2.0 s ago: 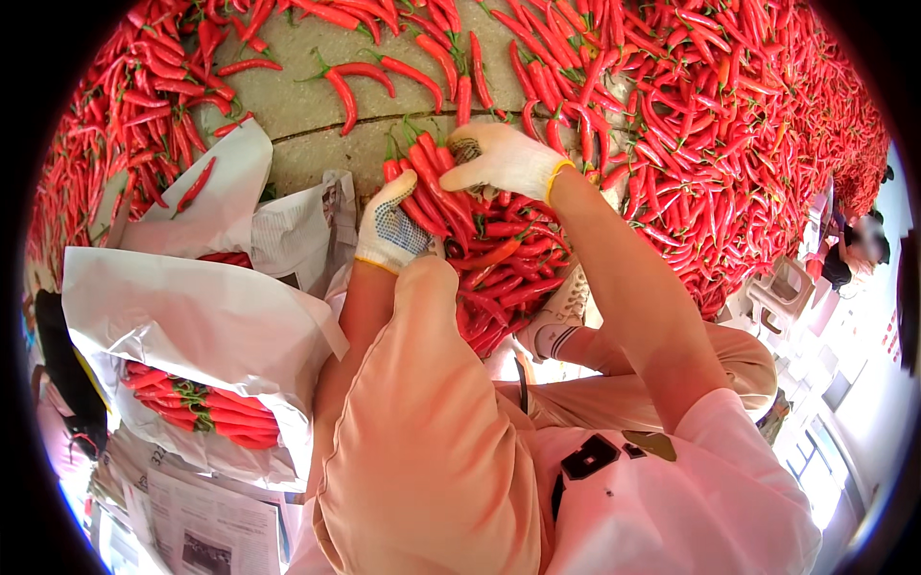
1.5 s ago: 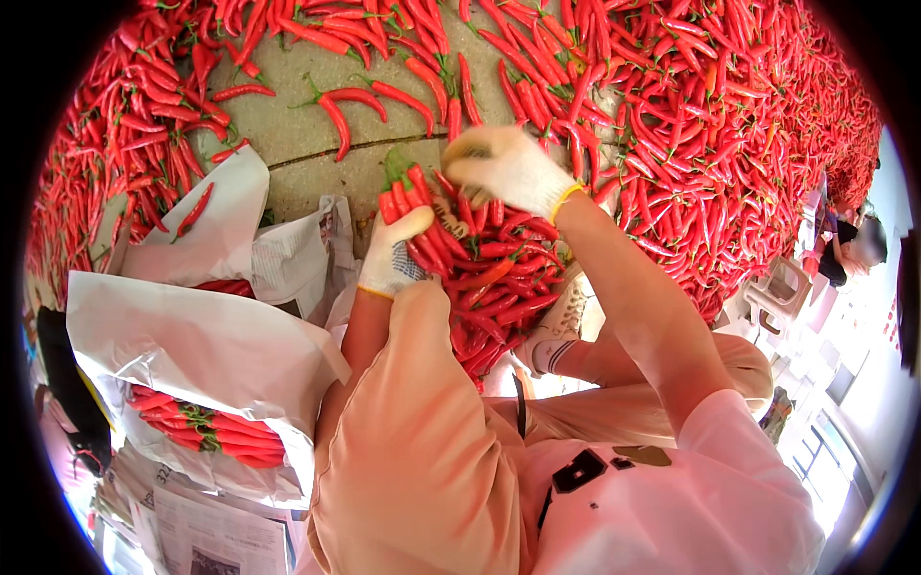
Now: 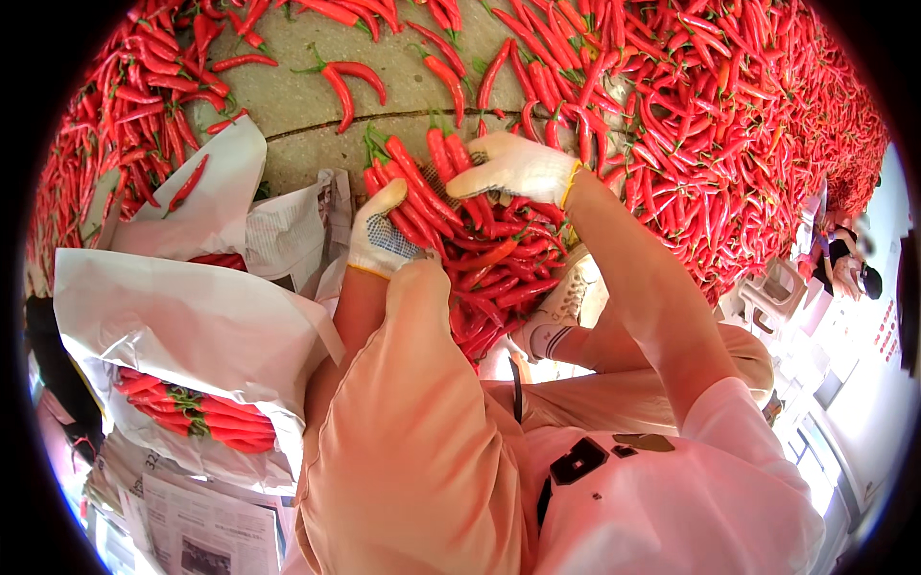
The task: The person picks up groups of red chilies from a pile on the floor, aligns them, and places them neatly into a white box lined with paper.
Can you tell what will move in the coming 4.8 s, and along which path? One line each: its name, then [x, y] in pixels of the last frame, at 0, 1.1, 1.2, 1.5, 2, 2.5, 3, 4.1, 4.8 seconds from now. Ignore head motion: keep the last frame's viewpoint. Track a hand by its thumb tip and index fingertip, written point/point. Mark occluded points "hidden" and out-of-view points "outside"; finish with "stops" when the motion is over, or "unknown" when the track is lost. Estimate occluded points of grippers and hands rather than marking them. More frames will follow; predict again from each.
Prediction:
left hand: [396, 180]/[419, 164] [400, 208]/[421, 168] [401, 209]/[422, 167] [399, 207]/[417, 167] [405, 203]/[415, 171] [409, 203]/[419, 174] stops
right hand: [454, 187]/[465, 187] [493, 187]/[490, 178] [489, 187]/[483, 181] [485, 181]/[471, 169] [513, 168]/[515, 157] [507, 73]/[535, 75] [539, 118]/[517, 100] [558, 148]/[557, 139] [568, 110]/[568, 97]

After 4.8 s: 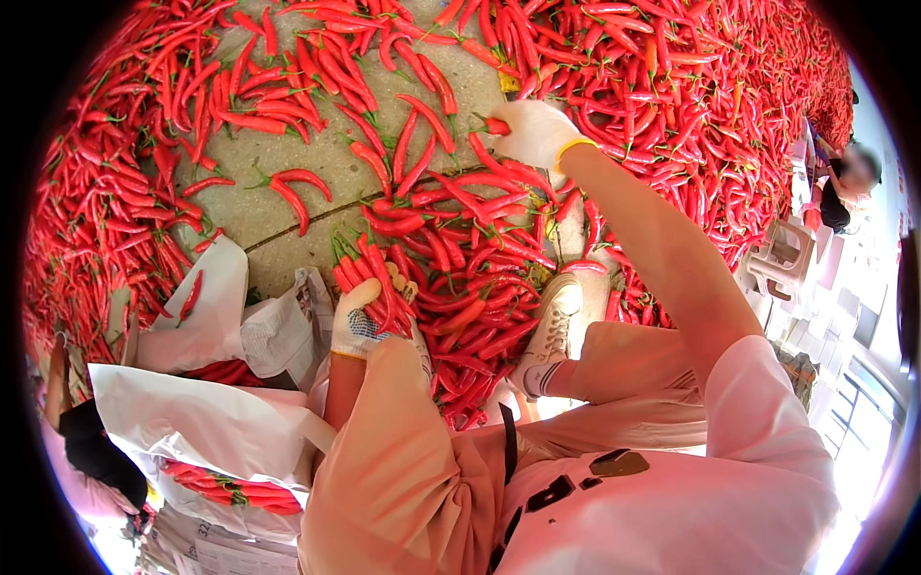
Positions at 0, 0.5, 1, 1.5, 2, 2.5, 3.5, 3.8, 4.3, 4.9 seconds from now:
bunch of red chilies: [371, 282] [371, 284] [370, 283] [387, 263] [376, 293] [291, 473] [224, 546] [265, 520] [277, 519] [277, 519]
handful of red chilies: hidden hidden [475, 57] [443, 214] [511, 226] [411, 306] [214, 484] [260, 446] [267, 453] [250, 435]
left hand: [373, 283]/[382, 256] [372, 287]/[381, 259] [372, 287]/[379, 257] [399, 266]/[398, 245] [403, 277]/[392, 255] [257, 490]/[205, 346] [203, 527]/[185, 507] [246, 506]/[236, 493] [274, 532]/[247, 523] [284, 483]/[239, 486]
right hand: [502, 151]/[502, 136] [444, 153]/[438, 141] [488, 96]/[475, 91] [414, 226]/[421, 203] [485, 250]/[468, 221] [422, 471]/[271, 448] [204, 532]/[190, 520] [240, 495]/[233, 474] [267, 484]/[260, 465] outside/[172, 548]

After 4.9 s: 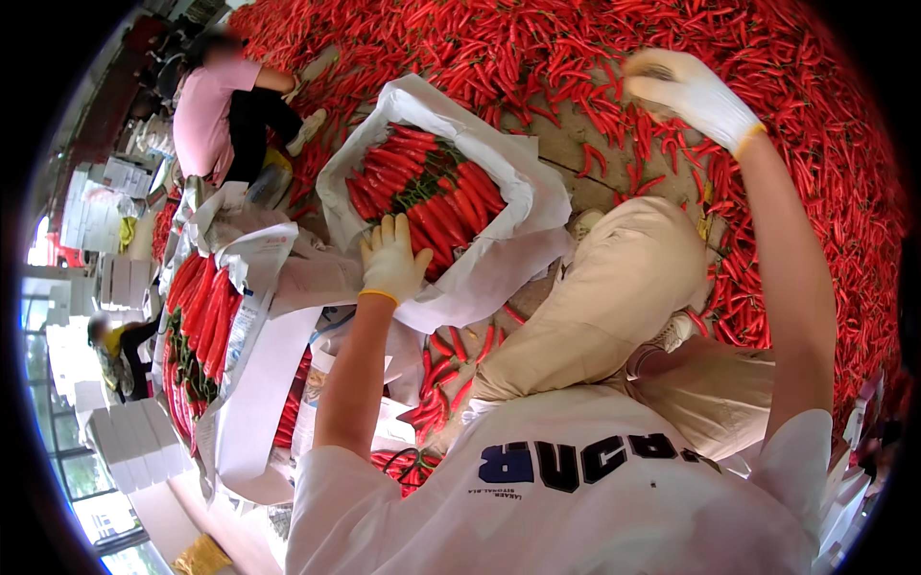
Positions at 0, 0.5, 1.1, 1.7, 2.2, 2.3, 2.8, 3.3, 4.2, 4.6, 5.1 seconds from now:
bunch of red chilies: hidden hidden hidden hidden hidden hidden hidden [586, 184] [630, 210] [584, 182] [603, 157]
curved red chili: [597, 157] [597, 157] [597, 157] [589, 172] [596, 177] hidden hidden hidden hidden hidden hidden
left hand: [424, 255]/[398, 218] [500, 145]/[502, 129] [577, 164]/[565, 164] [593, 151]/[569, 147] [628, 145]/[605, 123] [636, 159]/[623, 144] [585, 167]/[578, 152] [588, 191]/[590, 179] [640, 217]/[640, 218] [585, 163]/[585, 168] [611, 135]/[608, 140]
right hand: [629, 84]/[624, 82] [743, 222]/[742, 230] [685, 245]/[698, 238] [649, 233]/[652, 227] [650, 159]/[642, 147] [663, 184]/[655, 175] [662, 169]/[649, 148] [669, 185]/[670, 183] [643, 180]/[642, 197] [637, 176]/[646, 177] [644, 218]/[645, 223]

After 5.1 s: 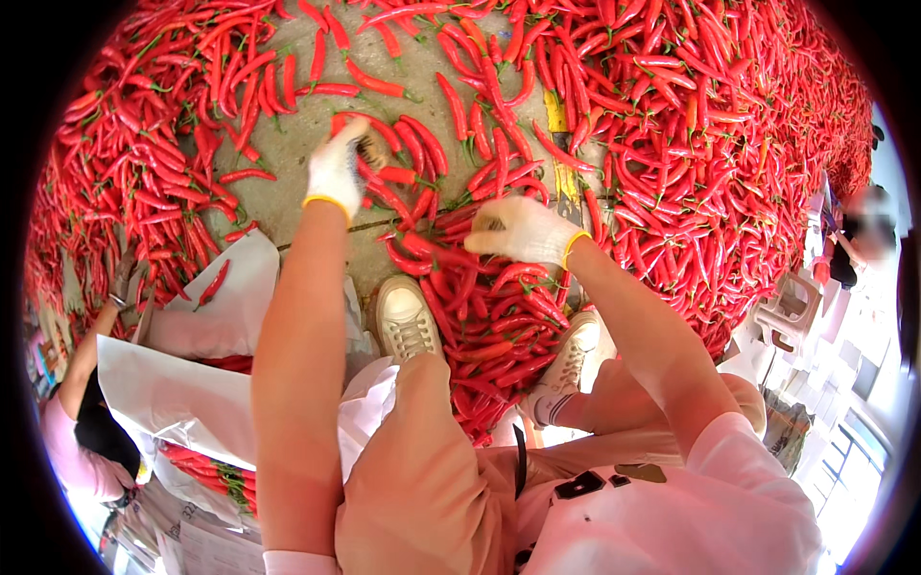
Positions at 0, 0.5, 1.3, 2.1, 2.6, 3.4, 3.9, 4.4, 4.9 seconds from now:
bunch of red chilies: [367, 161] [375, 188] [403, 185] [369, 206] [364, 207] [358, 214] [345, 207] [378, 204] [399, 193]
left hand: [359, 118]/[360, 125] [374, 155]/[393, 171] [401, 152]/[414, 154] [371, 175]/[381, 171] [362, 178]/[378, 174] [356, 180]/[366, 174] [351, 175]/[361, 174] [390, 225]/[376, 201] [398, 173]/[408, 158]
right hand: [476, 240]/[481, 232] [426, 142]/[418, 127] [473, 152]/[476, 167] [508, 131]/[511, 144] [498, 138]/[515, 127] [520, 218]/[528, 207] [484, 172]/[491, 148] [514, 237]/[520, 227] [505, 215]/[518, 223]

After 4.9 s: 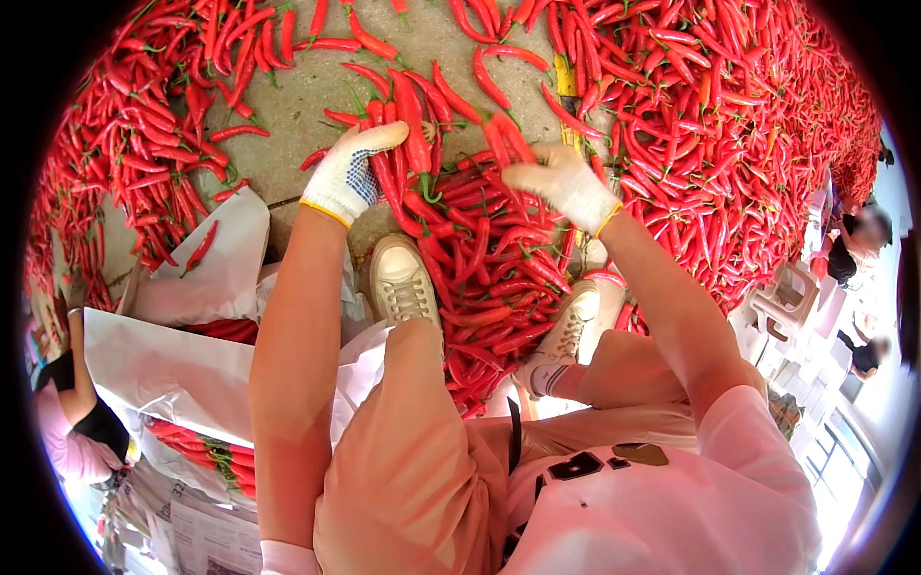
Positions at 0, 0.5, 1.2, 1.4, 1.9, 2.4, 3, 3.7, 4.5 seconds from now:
bunch of red chilies: [397, 149] [436, 185] [408, 147] [340, 142] [323, 178] [316, 183] [341, 194] [353, 186] [327, 178]
left hand: [397, 128]/[408, 115] [448, 145]/[464, 145] [406, 94]/[414, 93] [325, 103]/[331, 102] [301, 147]/[306, 144] [303, 149]/[308, 146] [346, 165]/[348, 164] [350, 153]/[371, 148] [307, 147]/[316, 144]
right hand: [509, 174]/[521, 185] [478, 162]/[467, 137] [426, 161]/[444, 146] [515, 179]/[519, 163] [498, 162]/[512, 176] [468, 244]/[486, 220] [455, 210]/[457, 189] [444, 117]/[456, 136] [431, 142]/[443, 124]

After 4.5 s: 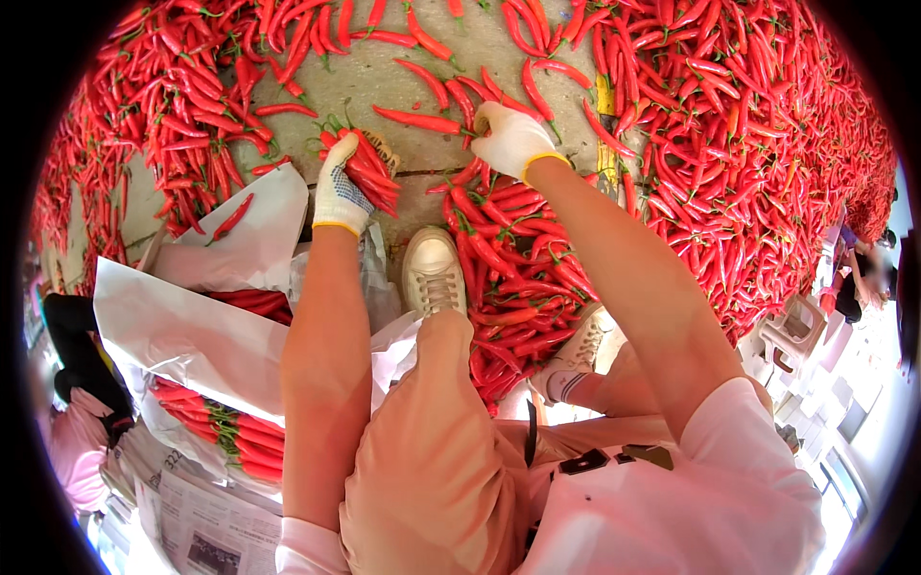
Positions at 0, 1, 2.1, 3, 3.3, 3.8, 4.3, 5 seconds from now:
bunch of red chilies: [364, 167] [449, 172] [343, 145] [344, 141] [340, 144] [344, 144] [348, 138] [321, 113]
handful of long red chilies: hidden hidden hidden [360, 21] [334, 27] [303, 54] [326, 63] [373, 41]
left hand: [349, 134]/[356, 133] [454, 158]/[463, 145] [346, 130]/[338, 124] [348, 123]/[345, 118] [346, 126]/[343, 121] [348, 125]/[343, 121] [350, 122]/[345, 119] [306, 96]/[323, 86]
right hand: [471, 143]/[482, 128] [473, 163]/[473, 154] [424, 11]/[414, 11] [343, 23]/[370, 13] [326, 32]/[349, 20] [317, 60]/[309, 48] [328, 69]/[319, 64] [324, 38]/[337, 43]

